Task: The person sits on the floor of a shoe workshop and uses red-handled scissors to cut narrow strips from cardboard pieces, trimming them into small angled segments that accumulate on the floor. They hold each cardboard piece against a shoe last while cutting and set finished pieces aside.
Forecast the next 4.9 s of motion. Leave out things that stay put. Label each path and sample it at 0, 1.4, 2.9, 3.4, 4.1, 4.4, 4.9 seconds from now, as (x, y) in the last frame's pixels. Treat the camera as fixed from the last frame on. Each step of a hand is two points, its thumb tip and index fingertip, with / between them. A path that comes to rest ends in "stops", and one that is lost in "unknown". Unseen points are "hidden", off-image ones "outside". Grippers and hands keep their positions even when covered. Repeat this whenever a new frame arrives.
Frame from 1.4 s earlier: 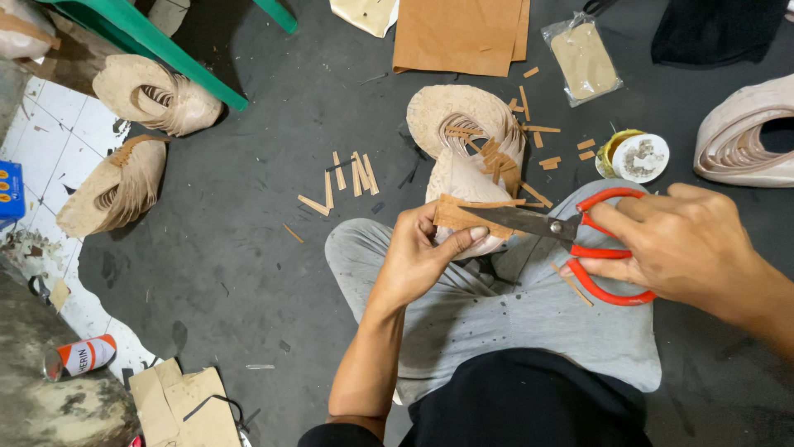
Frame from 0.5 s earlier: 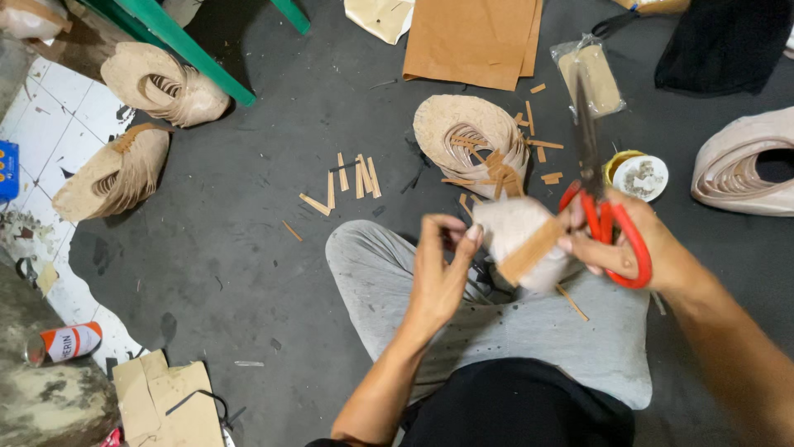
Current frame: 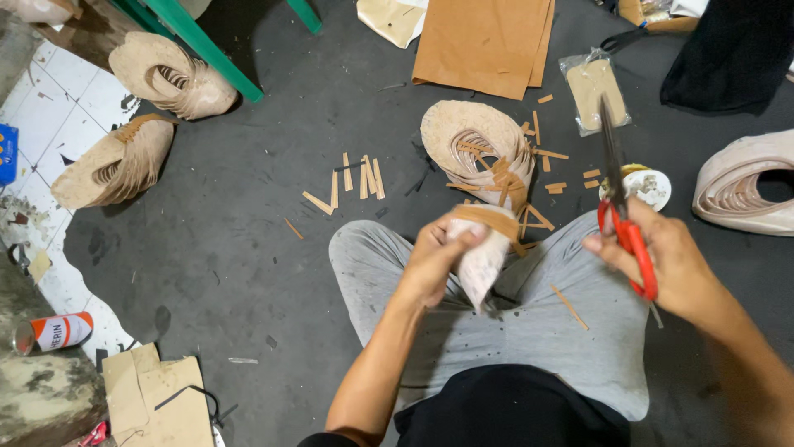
red-handled scissors: (618, 205) (612, 255) (634, 227) (596, 260) (743, 164) (782, 156) (609, 198)
beige shoe upper with tan strip: (481, 252) (500, 217) (514, 216) (537, 278) outside outside outside
beige shoe upper with tan strip: hidden hidden hidden hidden (504, 128) (478, 105) (495, 165)
left hand: (484, 234)/(486, 223) (507, 244)/(516, 222) (507, 236)/(513, 225) (555, 272)/(564, 247) (540, 140)/(533, 155) (459, 94)/(452, 88) (460, 165)/(463, 164)
right hand: (582, 247)/(609, 235) (635, 302)/(655, 243) (630, 275)/(656, 231) (582, 287)/(601, 264) (739, 177)/(768, 155) (745, 166)/outside (572, 220)/(594, 215)

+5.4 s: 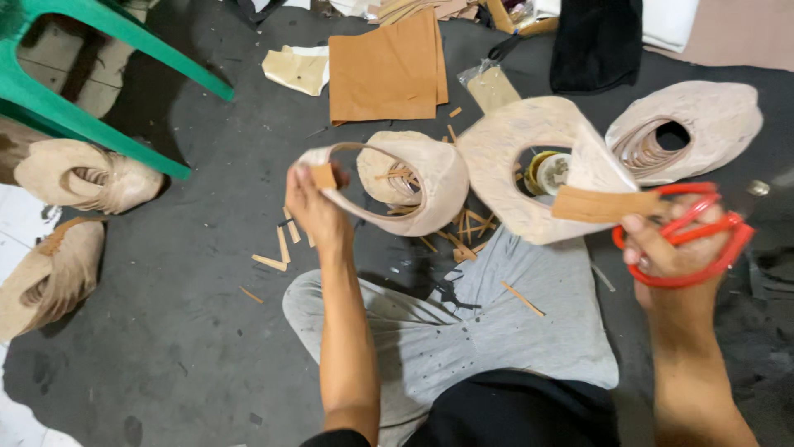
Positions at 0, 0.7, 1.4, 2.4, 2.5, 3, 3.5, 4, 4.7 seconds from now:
red-handled scissors: (739, 205) (755, 215) (520, 262) (515, 245) (530, 237) (531, 255) (526, 254) (513, 257) (528, 224)
beige shoe upper with tan strip: (552, 171) (603, 216) (403, 242) (407, 240) (412, 233) (436, 243) (429, 241) (435, 248) (439, 238)
left hand: (300, 169)/(318, 167) (478, 194)/(486, 191) (405, 250)/(391, 223) (425, 251)/(398, 222) (422, 255)/(403, 226) (431, 266)/(425, 243) (430, 260)/(423, 244) (448, 273)/(448, 250) (441, 266)/(433, 242)
right hand: (632, 223)/(673, 218) (650, 250)/(688, 232) (509, 306)/(541, 258) (510, 286)/(535, 252) (521, 284)/(547, 254) (545, 295)/(557, 235) (547, 291)/(559, 242) (528, 305)/(544, 247) (515, 258)/(521, 237)

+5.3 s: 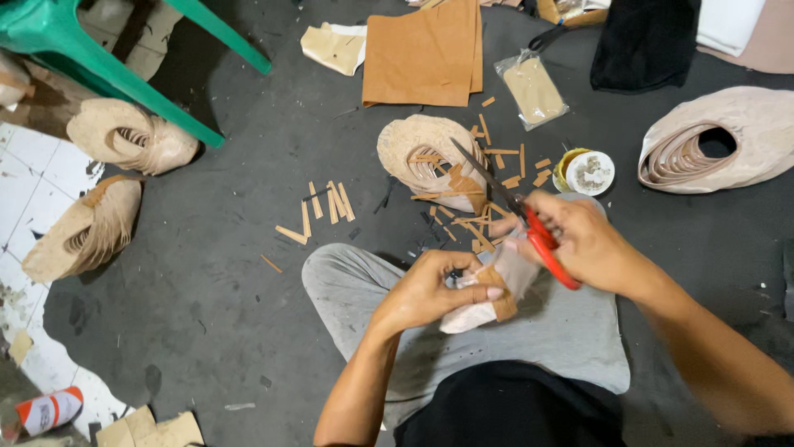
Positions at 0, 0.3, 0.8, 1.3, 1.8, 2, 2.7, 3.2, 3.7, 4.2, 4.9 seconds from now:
red-handled scissors: (521, 211) (553, 219) (548, 232) (550, 241) (550, 242) (546, 241) (536, 238) (533, 239) (537, 226) (532, 240) (646, 138)
beige shoe upper with tan strip: (494, 288) (443, 232) (445, 225) (453, 223) (449, 224) (454, 226) (454, 211) (463, 220) (441, 209) (500, 278) (730, 113)
beige shoe upper with tan strip: (429, 156) (429, 156) (429, 156) (429, 156) (429, 156) (429, 156) (429, 156) (429, 156) (429, 156) (429, 156) (448, 130)
left hand: (490, 288)/(483, 277) (438, 239)/(432, 223) (441, 237)/(433, 217) (448, 242)/(443, 223) (440, 241)/(435, 223) (436, 237)/(439, 226) (448, 244)/(451, 232) (451, 244)/(454, 232) (431, 226)/(424, 206) (495, 275)/(495, 247) (459, 132)/(463, 140)
right hand: (519, 250)/(530, 231) (544, 266)/(572, 220) (558, 272)/(577, 212) (569, 285)/(576, 229) (567, 291)/(589, 235) (556, 293)/(585, 236) (547, 291)/(570, 232) (552, 284)/(572, 233) (521, 263)/(549, 234) (524, 271)/(526, 248) (659, 151)/(663, 123)

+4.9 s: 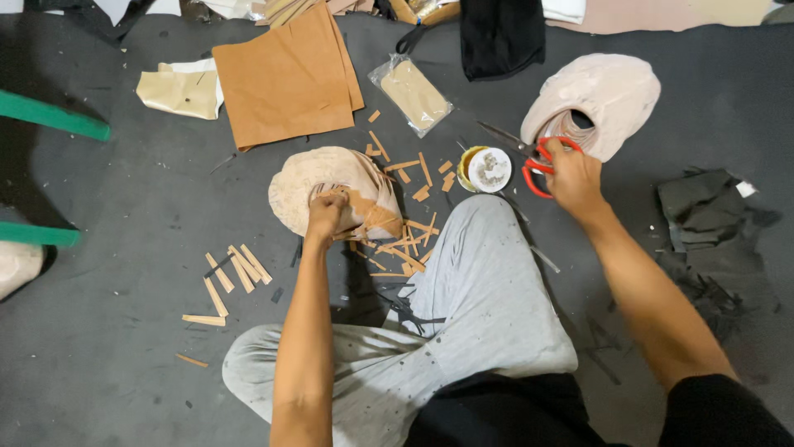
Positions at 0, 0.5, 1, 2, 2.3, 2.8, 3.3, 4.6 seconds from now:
red-handled scissors: (530, 151) (534, 163) (341, 192) (390, 336) (390, 340) (439, 327) (430, 333) (442, 318)
beige shoe upper with tan strip: (593, 104) (582, 121) stops
beige shoe upper with tan strip: (333, 192) (283, 205) (242, 223) (246, 394) (254, 404) (266, 400) (293, 394) (322, 395)
left hand: (348, 183)/(355, 190) (287, 197)/(287, 198) (248, 248)/(247, 236) (269, 385)/(244, 361) (294, 382)/(259, 362) (287, 395)/(269, 359) (321, 387)/(298, 351) (332, 390)/(316, 351)
right hand: (545, 161)/(541, 135) (513, 181)/(524, 174) (305, 241)/(335, 197) (395, 391)/(409, 326) (392, 389)/(419, 336) (452, 380)/(453, 309) (445, 395)/(454, 317) (478, 358)/(462, 291)

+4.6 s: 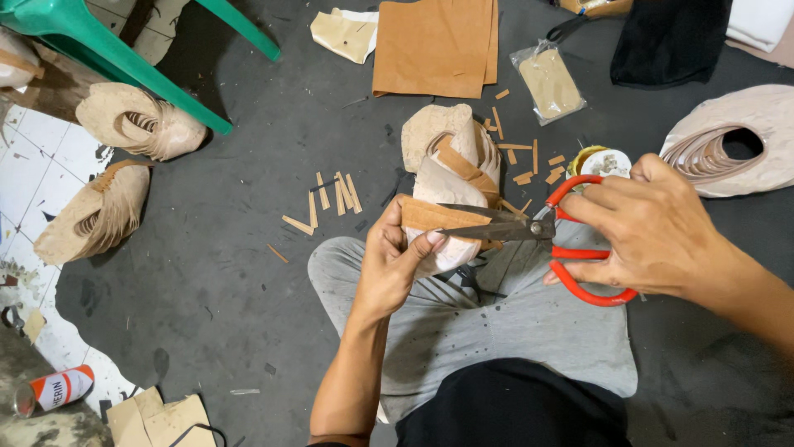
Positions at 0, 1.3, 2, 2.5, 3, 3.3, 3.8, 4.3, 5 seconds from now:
red-handled scissors: (542, 227) (536, 229) (540, 207) (566, 229) (559, 231) (563, 233) (554, 232) (560, 220) (704, 124)
beige shoe upper with tan strip: (447, 214) (469, 219) (519, 267) (452, 208) (460, 212) (461, 213) (478, 211) (475, 207) (635, 104)
left hand: (441, 233)/(437, 203) (472, 245)/(476, 225) (488, 270)/(484, 236) (442, 220)/(435, 201) (454, 228)/(447, 209) (455, 228)/(447, 212) (468, 236)/(471, 224) (458, 227)/(461, 211) (447, 148)/(449, 138)
right hand: (562, 272)/(570, 207) (561, 279)/(572, 220) (530, 251)/(521, 226) (567, 281)/(594, 228) (569, 280)/(589, 213) (576, 286)/(608, 230) (557, 283)/(588, 221) (573, 257)/(593, 227) (681, 145)/(720, 133)

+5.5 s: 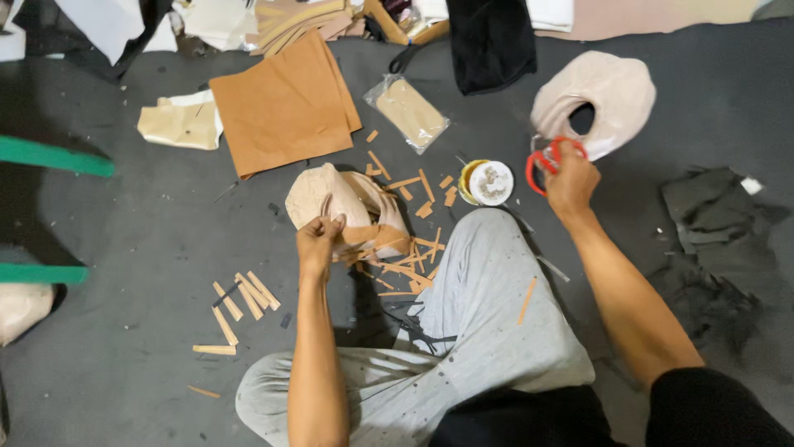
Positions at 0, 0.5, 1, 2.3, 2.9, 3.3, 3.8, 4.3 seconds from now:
red-handled scissors: (538, 147) (349, 187) (441, 128) (441, 379) (451, 354) (474, 351) (467, 364) (452, 375)
beige shoe upper with tan strip: (595, 103) (576, 118) stops
beige shoe upper with tan strip: (341, 209) (306, 208) (329, 185) (329, 398) (329, 401) (337, 391) (359, 388) (360, 390)
beige shoe upper with tan strip: hidden hidden (195, 259) (311, 321) stops
left hand: (344, 211)/(342, 220) (300, 209)/(308, 207) (113, 308)/(121, 292) (352, 425)/(332, 396) (347, 428)/(311, 395) outside/(330, 410) (368, 443)/(351, 412) (380, 438)/(378, 407)
right hand: (536, 157)/(554, 141) (326, 209)/(343, 188) (394, 167)/(409, 157) (446, 426)/(463, 368) (462, 402)/(476, 353) (500, 395)/(498, 327) (500, 415)/(500, 342) (482, 429)/(482, 353)

